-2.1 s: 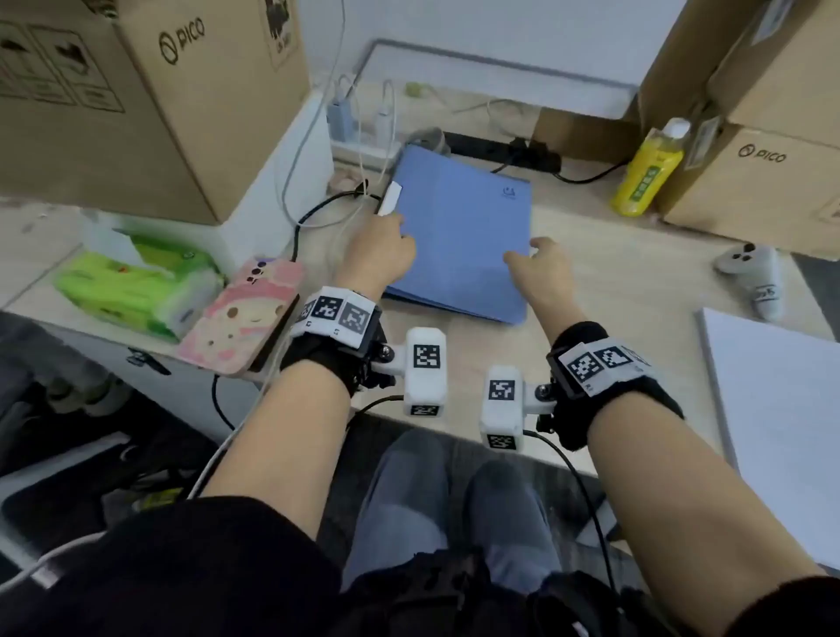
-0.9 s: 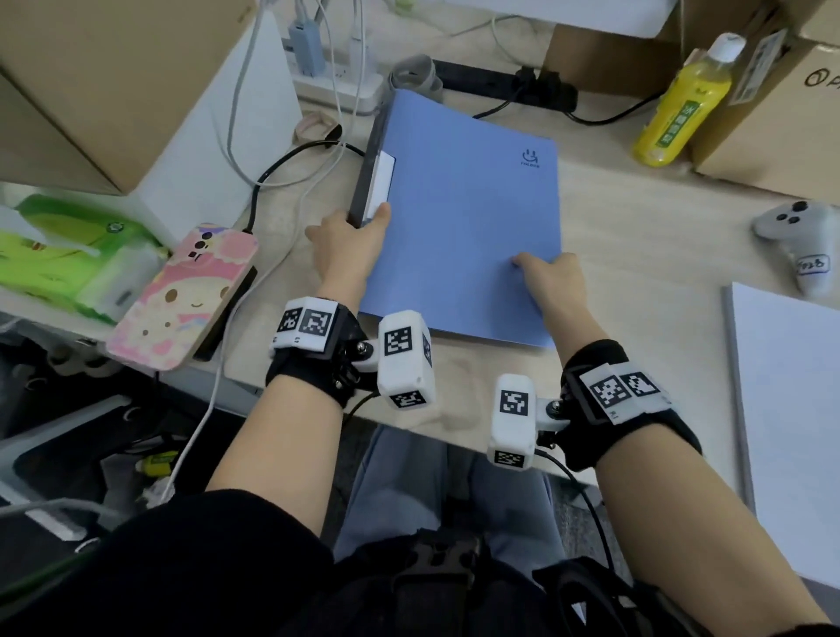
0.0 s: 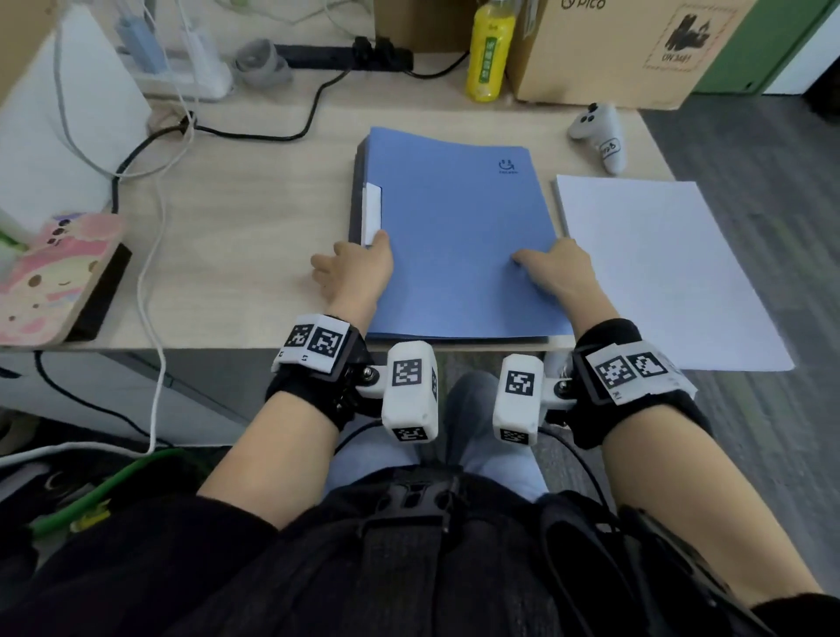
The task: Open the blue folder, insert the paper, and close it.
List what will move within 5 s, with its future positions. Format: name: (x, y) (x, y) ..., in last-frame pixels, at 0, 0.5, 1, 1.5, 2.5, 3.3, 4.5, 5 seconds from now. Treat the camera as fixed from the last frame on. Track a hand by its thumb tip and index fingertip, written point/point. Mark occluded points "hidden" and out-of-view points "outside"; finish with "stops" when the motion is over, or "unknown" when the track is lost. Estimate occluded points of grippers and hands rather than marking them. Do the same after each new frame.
blue folder with white clip: (459, 236) (473, 241) (467, 238) (470, 236) (478, 224) (479, 226) (524, 212) (443, 235)
dark gray folder: (357, 197) (374, 197) (378, 166) stops
left hand: (377, 234)/(351, 254) (396, 239)/(363, 252) (402, 224)/(395, 213) (400, 229)/(399, 227) (350, 215)/(369, 177) (391, 209)/(416, 204) (426, 232)/(459, 203) (350, 142)/(411, 164)
right hand: (522, 256)/(537, 259) (543, 258)/(560, 258) (505, 257)/(545, 237) (508, 258)/(551, 229) (583, 239)/(572, 227) (580, 234)/(554, 214) (629, 137)/(601, 143) (383, 131)/(386, 109)

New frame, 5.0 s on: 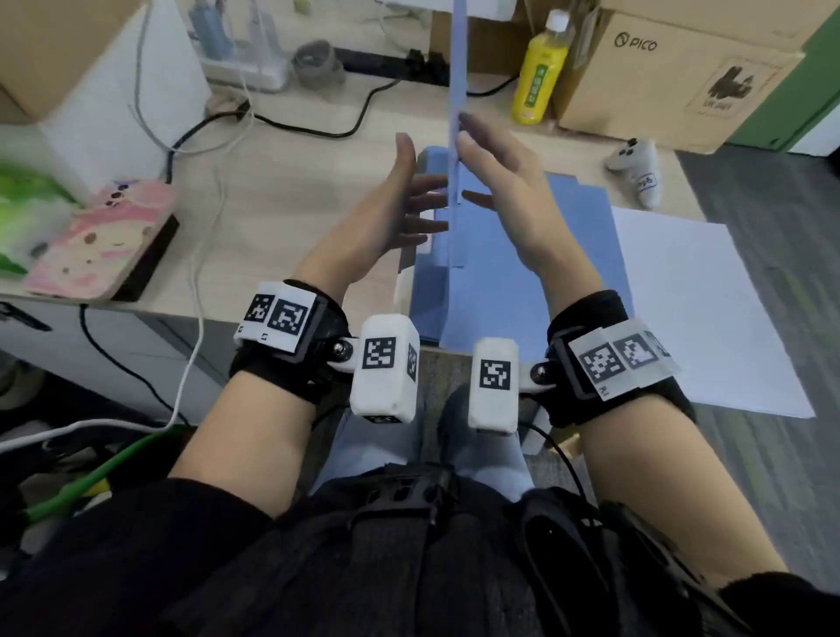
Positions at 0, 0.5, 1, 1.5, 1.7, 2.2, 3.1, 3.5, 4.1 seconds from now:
blue folder with white clip: (492, 243) (456, 240) (454, 241) (468, 255) (466, 249) (467, 251) (453, 246) (447, 249) (445, 249)
white paper sheets: (702, 309) (702, 309) (702, 309) (702, 309) (702, 309) (702, 309) (702, 309) (702, 309) (675, 308)
left hand: (419, 144)/(470, 172) (227, 199)/(255, 189) (271, 198)/(268, 181) (402, 252)/(383, 209) (433, 257)/(422, 213) (451, 257)/(444, 218) (522, 263)/(493, 208) (620, 297)/(608, 255) (681, 326)/(674, 316)
right hand: (454, 137)/(454, 118) (343, 237)/(402, 195) (358, 261)/(403, 208) (418, 236)/(437, 219) (446, 230)/(455, 209) (498, 250)/(491, 225) (508, 240)/(497, 229) (673, 251)/(661, 269) (706, 318)/(757, 327)

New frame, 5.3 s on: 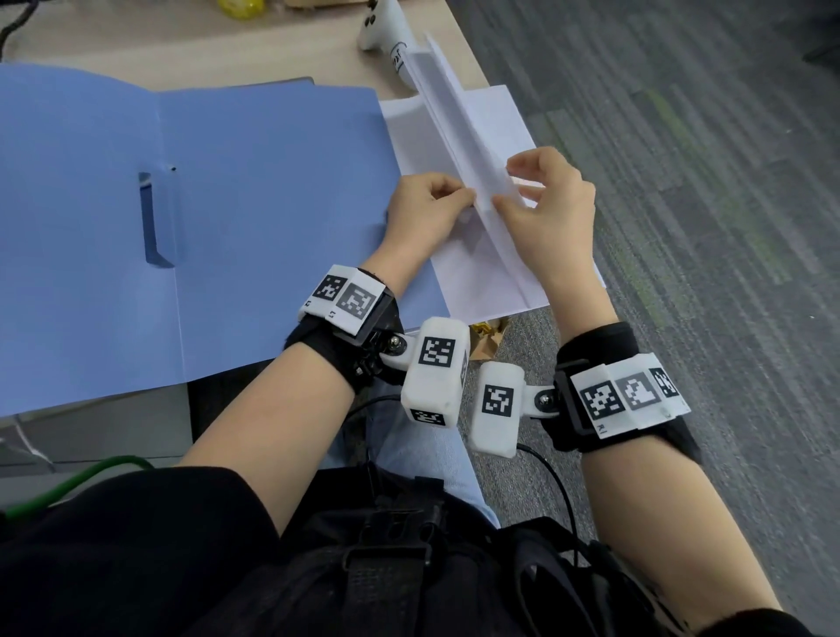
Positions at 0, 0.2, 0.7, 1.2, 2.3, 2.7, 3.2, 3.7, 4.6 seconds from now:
blue folder with white clip: (177, 236) (177, 236) (177, 236) (177, 236) (147, 230) (180, 237) (176, 232) (190, 233) (190, 232)
white paper sheets: (475, 171) (474, 167) (470, 142) (403, 65) (277, 119) (302, 187) (291, 188) (285, 208) (251, 232)
left hand: (476, 192)/(477, 204) (469, 187)/(473, 196) (480, 159)/(474, 170) (293, 132)/(287, 117) (105, 167)/(148, 163) (134, 238)/(162, 204) (135, 246)/(169, 213) (156, 252)/(199, 231) outside
right hand: (496, 196)/(508, 168) (472, 195)/(521, 147) (557, 198)/(546, 168) (533, 88)/outside (346, 177)/(354, 168) (360, 221)/(391, 209) (344, 220)/(388, 198) (331, 228)/(391, 190) (128, 299)/(158, 296)

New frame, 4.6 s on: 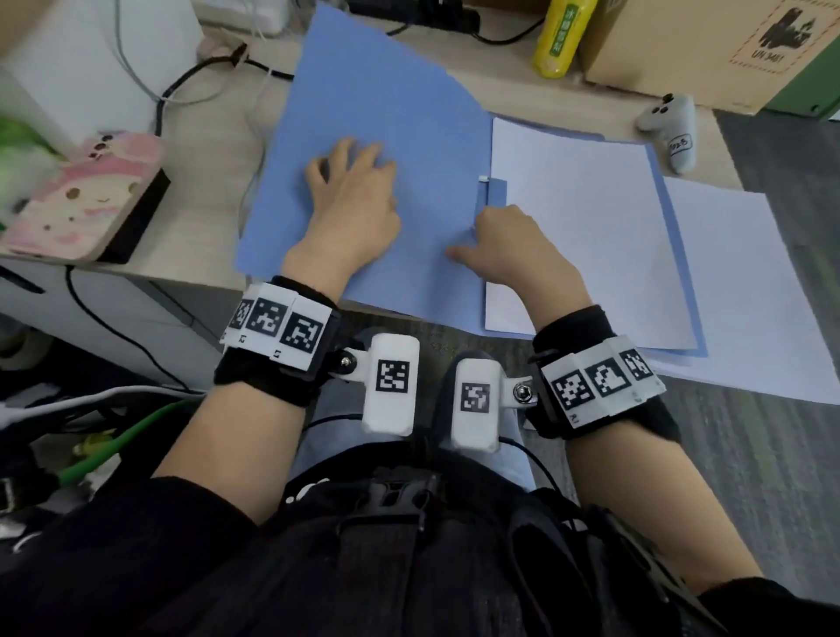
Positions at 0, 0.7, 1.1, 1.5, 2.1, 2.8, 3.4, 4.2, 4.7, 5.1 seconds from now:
blue folder with white clip: (459, 217) (463, 200) (490, 207) (588, 174) (587, 237) (569, 243) (562, 242) (556, 204) (547, 187) (540, 192)
left hand: (378, 198)/(384, 170) (277, 160)/(311, 131) (413, 153)/(440, 115) (547, 177)/(558, 157) (548, 241)/(557, 229) (545, 249)/(548, 234) (527, 246)/(546, 231) (428, 127)/(426, 157) (433, 138)/(450, 155) (427, 106)/(479, 140)
right hand: (450, 248)/(485, 254) (403, 211)/(462, 219) (453, 162)/(475, 196) (537, 187)/(511, 186) (768, 242)/(715, 238) (701, 263)/(689, 262) (648, 235)/(659, 236) (645, 218)/(663, 202) (637, 209)/(653, 191) (625, 219)/(640, 203)

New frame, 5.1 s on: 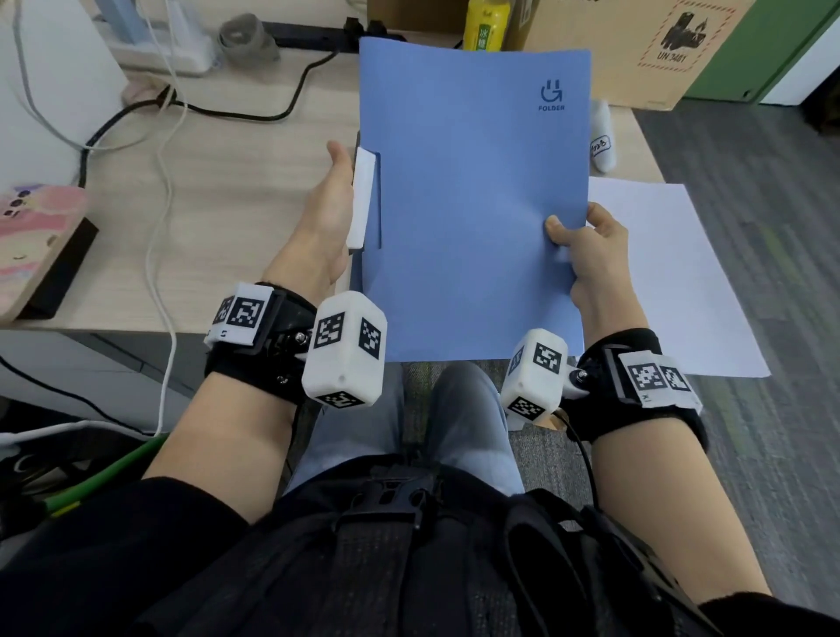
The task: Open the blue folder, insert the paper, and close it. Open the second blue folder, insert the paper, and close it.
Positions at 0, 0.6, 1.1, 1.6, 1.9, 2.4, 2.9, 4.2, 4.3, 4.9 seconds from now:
blue folder with white clip: (472, 204) (441, 215) (345, 203) (275, 139) (269, 128) (274, 129) (266, 124) (262, 131) stops
blue folder with white clip: (385, 227) (385, 227) (385, 227) (385, 227) (385, 227) (385, 227) (385, 227) (446, 232) (446, 230) (462, 205)
left hand: (335, 136)/(395, 162) (313, 157)/(375, 177) (255, 230)/(270, 225) (186, 167)/(194, 154) (186, 151)/(193, 140) (181, 146)/(197, 142) (188, 138)/(199, 124) (383, 219)/(365, 216) (382, 219)/(367, 209) (373, 176)/(378, 131)
right hand: (544, 224)/(553, 208) (514, 231)/(518, 212) (410, 195)/(418, 184) (348, 147)/(337, 139) (314, 123)/(324, 116) (302, 142)/(326, 143) (303, 139)/(325, 134) (484, 254)/(522, 231) (484, 258)/(524, 228) (557, 216)/(555, 196)

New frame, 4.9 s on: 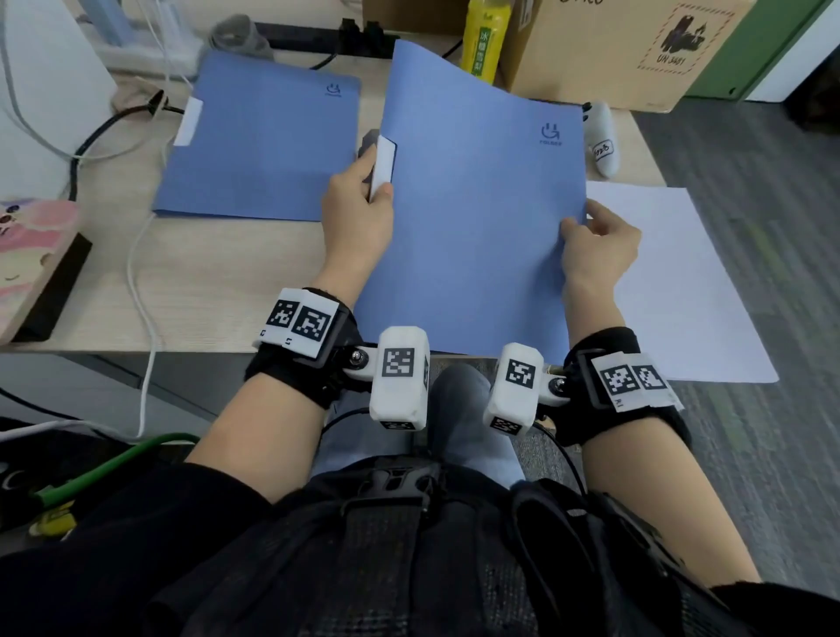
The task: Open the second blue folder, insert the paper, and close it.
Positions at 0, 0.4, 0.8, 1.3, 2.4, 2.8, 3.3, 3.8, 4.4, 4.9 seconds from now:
blue folder with white clip: (475, 217) (478, 219) (488, 230) (492, 233) (530, 229) (507, 206) (436, 226) (436, 238) (442, 241) (446, 248)
left hand: (381, 186)/(386, 140) (362, 191)/(377, 154) (338, 155)/(309, 135) (382, 174)/(400, 180) (441, 229)/(447, 218) (451, 224)/(461, 229) (290, 233)/(310, 227) (192, 210)/(212, 216) (329, 221)/(323, 193) (436, 310)/(397, 219)
right hand: (567, 224)/(564, 204) (580, 225)/(586, 196) (586, 233)/(582, 204) (593, 244)/(583, 213) (656, 178)/(648, 215) (561, 127)/(556, 121) (339, 171)/(348, 146) (303, 262)/(364, 192) (345, 267)/(369, 207) (447, 229)/(448, 200)

